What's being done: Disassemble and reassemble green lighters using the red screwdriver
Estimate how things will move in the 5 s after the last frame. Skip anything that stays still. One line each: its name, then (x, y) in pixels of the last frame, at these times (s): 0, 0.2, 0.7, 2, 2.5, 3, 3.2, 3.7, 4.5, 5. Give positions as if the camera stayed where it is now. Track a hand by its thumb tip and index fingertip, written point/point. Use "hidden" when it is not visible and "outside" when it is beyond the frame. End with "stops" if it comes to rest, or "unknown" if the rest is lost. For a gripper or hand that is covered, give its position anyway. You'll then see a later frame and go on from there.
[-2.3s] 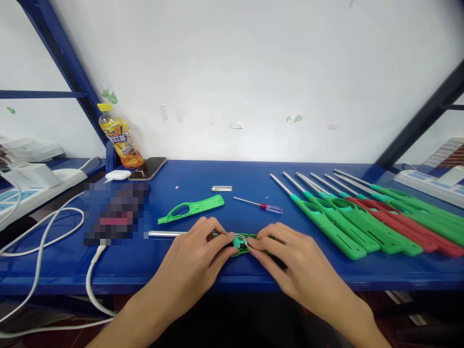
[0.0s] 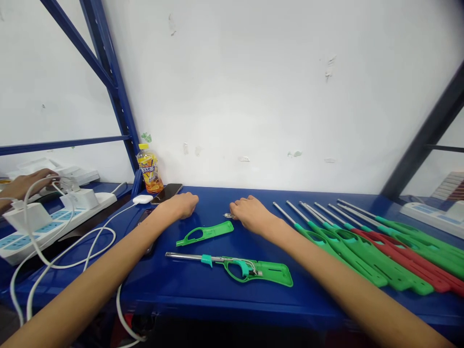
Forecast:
clear lighter fuel tank: (229, 216) (236, 208) (245, 223) (247, 224) (247, 224) (249, 223) (248, 224) (246, 227) (259, 229) (262, 230)
tiny white plastic part: hidden hidden hidden (237, 217) (237, 218) (238, 217) (238, 218) (237, 222) (247, 223) hidden
left hand: (202, 212)/(201, 204) (199, 208)/(198, 210) (222, 226)/(228, 231) (227, 216)/(236, 220) (226, 217)/(236, 221) (226, 217)/(236, 221) (227, 218)/(237, 222) (220, 222)/(228, 235) (235, 222)/(242, 225) (224, 244)/(237, 251)
right hand: (241, 214)/(235, 213) (246, 212)/(242, 208) (247, 230)/(244, 229) (247, 234)/(243, 244) (247, 234)/(242, 243) (249, 231)/(235, 227) (248, 232)/(239, 237) (248, 238)/(240, 248) (259, 241)/(251, 245) (263, 255)/(265, 252)

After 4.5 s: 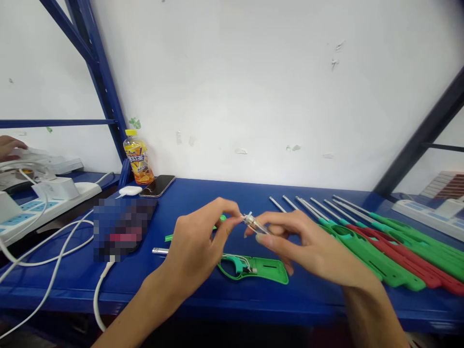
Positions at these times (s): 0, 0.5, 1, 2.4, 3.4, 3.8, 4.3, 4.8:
clear lighter fuel tank: (255, 224) (257, 225) (247, 239) (245, 249) (238, 247) (240, 240) (243, 235) (244, 235)
left hand: (230, 216)/(237, 219) (217, 240)/(230, 246) (217, 253)/(224, 263) (216, 251)/(221, 265) (219, 248)/(220, 261) (221, 247)/(222, 260) (218, 248)/(222, 258) (219, 249)/(223, 255)
right hand: (255, 237)/(246, 241) (258, 251)/(260, 248) (252, 254)/(255, 257) (253, 258)/(256, 265) (253, 244)/(249, 256) (248, 242)/(252, 252) (248, 237)/(255, 248) (250, 235)/(256, 246)

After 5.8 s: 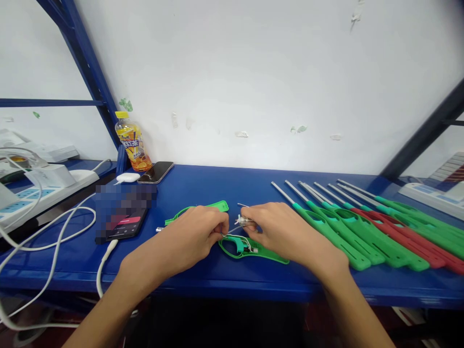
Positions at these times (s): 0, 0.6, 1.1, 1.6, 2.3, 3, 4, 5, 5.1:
clear lighter fuel tank: (244, 221) (245, 217) (244, 214) (246, 214) (254, 216) (255, 215) (262, 221) stops
left hand: (215, 231)/(222, 240) (218, 235)/(227, 246) (226, 238)/(227, 249) (233, 223)/(235, 229) (239, 217)/(244, 223) (240, 217)/(243, 223) (239, 220)/(242, 226) stops
right hand: (252, 224)/(256, 231) (249, 219)/(255, 227) (248, 218)/(256, 228) (247, 218)/(256, 228) (250, 217)/(266, 232) (251, 216)/(263, 230) (249, 225)/(261, 235) (248, 226)/(250, 230) (248, 225)/(249, 228)

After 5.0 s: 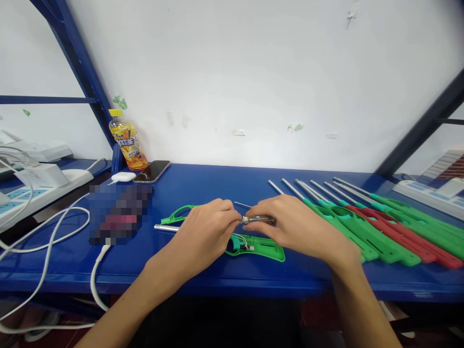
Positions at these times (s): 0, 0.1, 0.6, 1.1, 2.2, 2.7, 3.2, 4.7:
clear lighter fuel tank: (259, 219) (260, 219) (260, 215) (262, 217) (262, 216) (262, 218) (261, 218) (258, 241)
left hand: (236, 219)/(240, 227) (237, 220)/(240, 225) (236, 216)/(239, 223) (236, 216)/(239, 224) (238, 217)/(239, 224) (237, 218)/(239, 225) (237, 217)/(239, 224) (218, 234)/(225, 245)
right hand: (244, 225)/(246, 229) (245, 224)/(245, 226) (248, 222)/(244, 220) (248, 223)/(243, 220) (248, 222)/(249, 227) (247, 224)/(250, 228) (247, 224)/(254, 232) (256, 246)/(255, 243)

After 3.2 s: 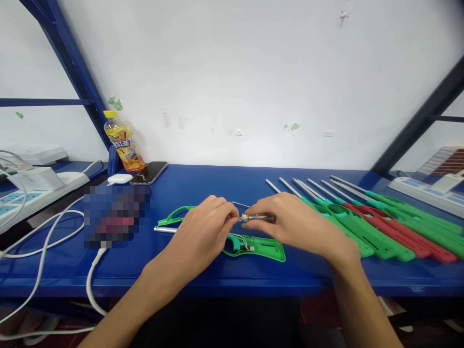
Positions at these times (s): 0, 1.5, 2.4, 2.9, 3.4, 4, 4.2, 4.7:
clear lighter fuel tank: (258, 217) (255, 240) (260, 245) (260, 245) stops
left hand: (234, 217)/(236, 224) (215, 234)/(223, 245) (235, 250)/(235, 254) (231, 261)/(243, 254) (230, 257)/(239, 248) (231, 255)/(237, 257) (232, 255)/(238, 258) (230, 258)/(241, 253)
right hand: (243, 223)/(251, 231) (254, 245)/(253, 243) (268, 245)/(255, 251) (268, 245)/(254, 251) (273, 244)/(257, 252) (273, 245)/(257, 251) (274, 245)/(257, 254) (265, 230)/(255, 223)

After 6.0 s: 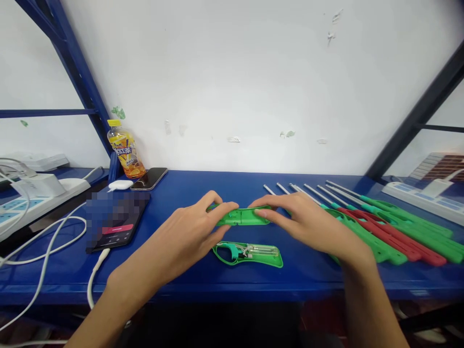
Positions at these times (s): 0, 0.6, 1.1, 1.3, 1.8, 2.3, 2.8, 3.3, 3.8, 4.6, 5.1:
green lighter casing cover: (236, 217) (243, 228) (244, 252) (244, 252) (240, 252) (241, 252) (241, 253) (241, 253) (242, 253) (242, 253) (244, 246)
left hand: (225, 225)/(238, 209) (236, 239)/(247, 220) (230, 266)/(240, 251) (226, 264)/(236, 249) (208, 244)/(220, 250) (207, 245)/(222, 248) (209, 244)/(221, 248) (209, 245)/(221, 250) (208, 246)/(220, 251) (209, 246)/(217, 254) (212, 239)/(222, 233)
right hand: (257, 211)/(247, 212) (264, 235)/(253, 219) (266, 263)/(267, 252) (270, 265)/(268, 254) (265, 265)/(262, 252) (267, 266)/(263, 251) (268, 263)/(266, 252) (267, 264)/(266, 252) (267, 263)/(266, 253) (266, 263)/(265, 253) (271, 252)/(268, 242)

